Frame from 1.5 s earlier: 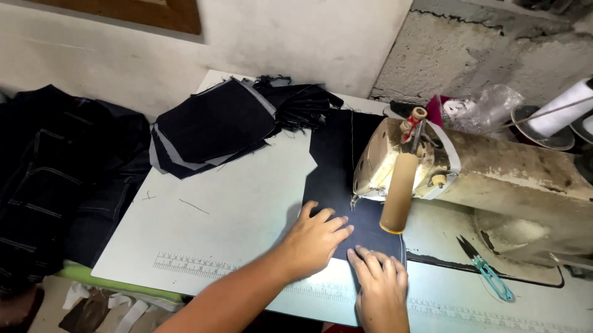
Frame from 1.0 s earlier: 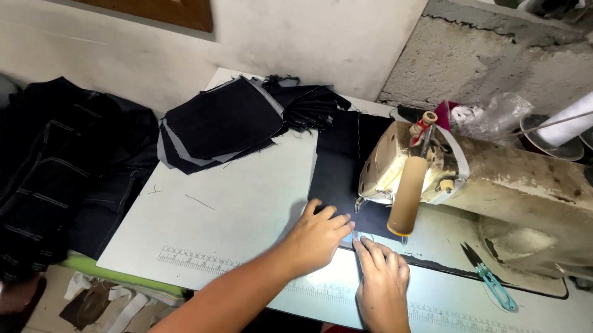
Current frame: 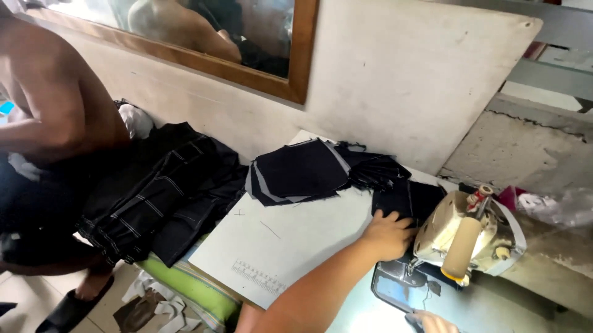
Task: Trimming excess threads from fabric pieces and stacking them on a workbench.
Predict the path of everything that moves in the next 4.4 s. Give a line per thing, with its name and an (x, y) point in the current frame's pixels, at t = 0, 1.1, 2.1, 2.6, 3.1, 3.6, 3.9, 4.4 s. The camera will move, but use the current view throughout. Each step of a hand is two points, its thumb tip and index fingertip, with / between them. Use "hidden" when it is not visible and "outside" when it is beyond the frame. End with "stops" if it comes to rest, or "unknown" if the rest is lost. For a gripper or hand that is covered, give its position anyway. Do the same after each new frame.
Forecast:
dark denim pocket piece with white stitching: (408, 196) (405, 306) (408, 307) (403, 321) (404, 311) (409, 286) (411, 271) (405, 246)
dark denim pocket piece with white stitching: (400, 242) outside outside outside outside outside outside outside
left hand: (411, 239)/(420, 233) outside (392, 284)/(404, 280) (397, 304)/(407, 285) (390, 305)/(404, 295) (387, 303)/(400, 298) (386, 299)/(397, 295) (396, 312)/(392, 304)
right hand: outside/(403, 315) outside/(403, 330) outside outside outside outside/(396, 329) outside/(400, 310) (409, 309)/(404, 285)

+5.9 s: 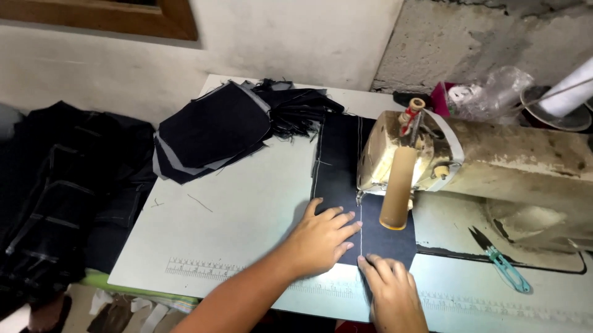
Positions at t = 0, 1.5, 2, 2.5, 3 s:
dark denim pocket piece with white stitching: (345, 142) (334, 139) (297, 158) (304, 274) (312, 291)
dark denim pocket piece with white stitching: (363, 222) (320, 179) (313, 202) (317, 181) (315, 205)
turquoise thread snips: (500, 261) (474, 260) (355, 207) (407, 246) (335, 261)
left hand: (351, 244)/(360, 225) (351, 212)/(337, 176) (347, 221)/(322, 202) (307, 280)/(312, 274) (319, 282)/(316, 236)
right hand: (384, 292)/(361, 260) (477, 266)/(471, 254) (358, 220)/(368, 215) (399, 247)/(405, 251) (339, 258)/(350, 262)

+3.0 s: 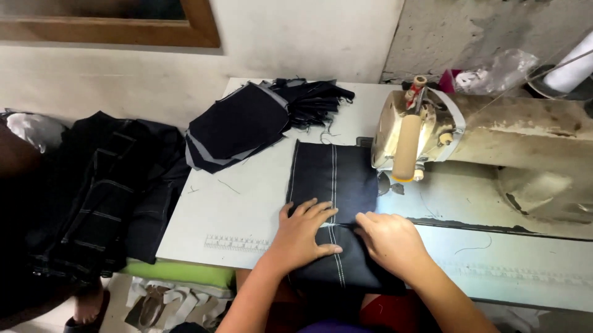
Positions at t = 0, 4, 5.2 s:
turquoise thread snips: (355, 227) hidden (529, 224)
denim pocket piece with grey reverse: (238, 121) (344, 229) (329, 251)
left hand: (341, 250)/(336, 211) (300, 218)/(341, 205) (366, 197)/(361, 181)

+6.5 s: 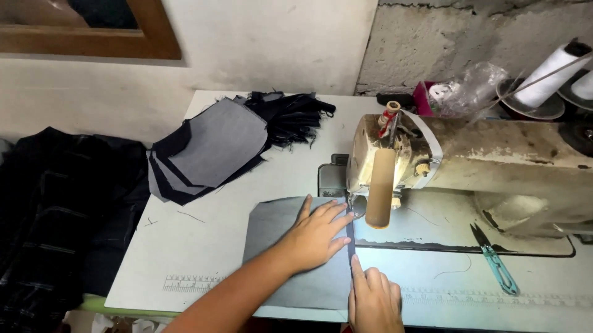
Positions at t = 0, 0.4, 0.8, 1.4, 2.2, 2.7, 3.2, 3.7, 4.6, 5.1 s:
denim pocket piece with grey reverse: (298, 253) (299, 237) (299, 220) (298, 197) (305, 171) (297, 166) stops
denim pocket piece with grey reverse: (221, 142) (221, 142) (221, 142) (221, 142) (221, 142) (216, 137) (271, 224) (308, 278) (308, 277) (297, 260)
left hand: (347, 242)/(353, 219) (345, 258)/(352, 232) (331, 264)/(348, 258) (330, 230)/(345, 230) (295, 173)/(300, 165) (244, 162)/(239, 151) (285, 247)/(286, 233) (322, 298)/(335, 295) (339, 227)/(343, 225) (345, 243)/(346, 212)
right hand: (355, 288)/(353, 258) (357, 289)/(355, 259) (358, 282)/(353, 255) (360, 268)/(350, 241) (359, 257)/(354, 241) unknown

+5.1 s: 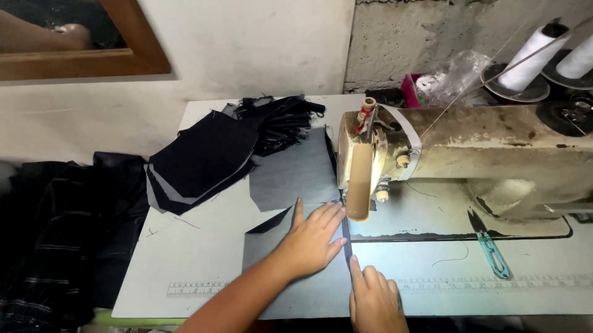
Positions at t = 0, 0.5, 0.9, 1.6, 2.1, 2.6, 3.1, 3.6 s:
denim pocket piece with grey reverse: (294, 172) (294, 172) (294, 172) (294, 172) (294, 172) (294, 172) (301, 158) (288, 158)
denim pocket piece with grey reverse: (298, 261) (296, 251) (294, 241) (290, 221) (285, 206) (276, 192) (291, 198) (291, 198)
left hand: (345, 240)/(344, 209) (341, 246)/(347, 224) (334, 261)/(344, 243) (325, 245)/(341, 244) (320, 217)/(339, 218) (317, 199)/(335, 199) (299, 146)/(294, 142) (254, 152)/(252, 147)
right hand: (356, 289)/(352, 258) (358, 289)/(353, 257) (358, 283)/(353, 254) (356, 268)/(348, 242) (351, 248)/(344, 221) (347, 237)/(346, 211) (355, 241)/(354, 220) (357, 247)/(350, 226)

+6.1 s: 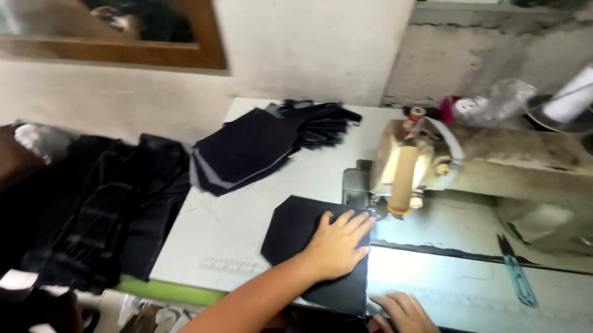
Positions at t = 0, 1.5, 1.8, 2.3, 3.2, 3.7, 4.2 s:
denim pocket piece with grey reverse: (317, 252) (326, 225) (325, 210) (329, 184) (328, 171) stops
denim pocket piece with grey reverse: (343, 326) (370, 306) (354, 296) (335, 278) (324, 250) (325, 241) (325, 228)
left hand: (369, 249)/(372, 220) (356, 265)/(371, 251) (353, 247)/(368, 239) (357, 219)/(369, 212) (371, 241)/(376, 215) (369, 261)/(377, 239) (353, 259)/(368, 254)
right hand: (377, 315)/(368, 292) (383, 311)/(372, 278) (375, 284)/(371, 261) (387, 285)/(383, 261) (366, 283)/(372, 260) (369, 294)/(373, 273) (370, 296)/(374, 271)

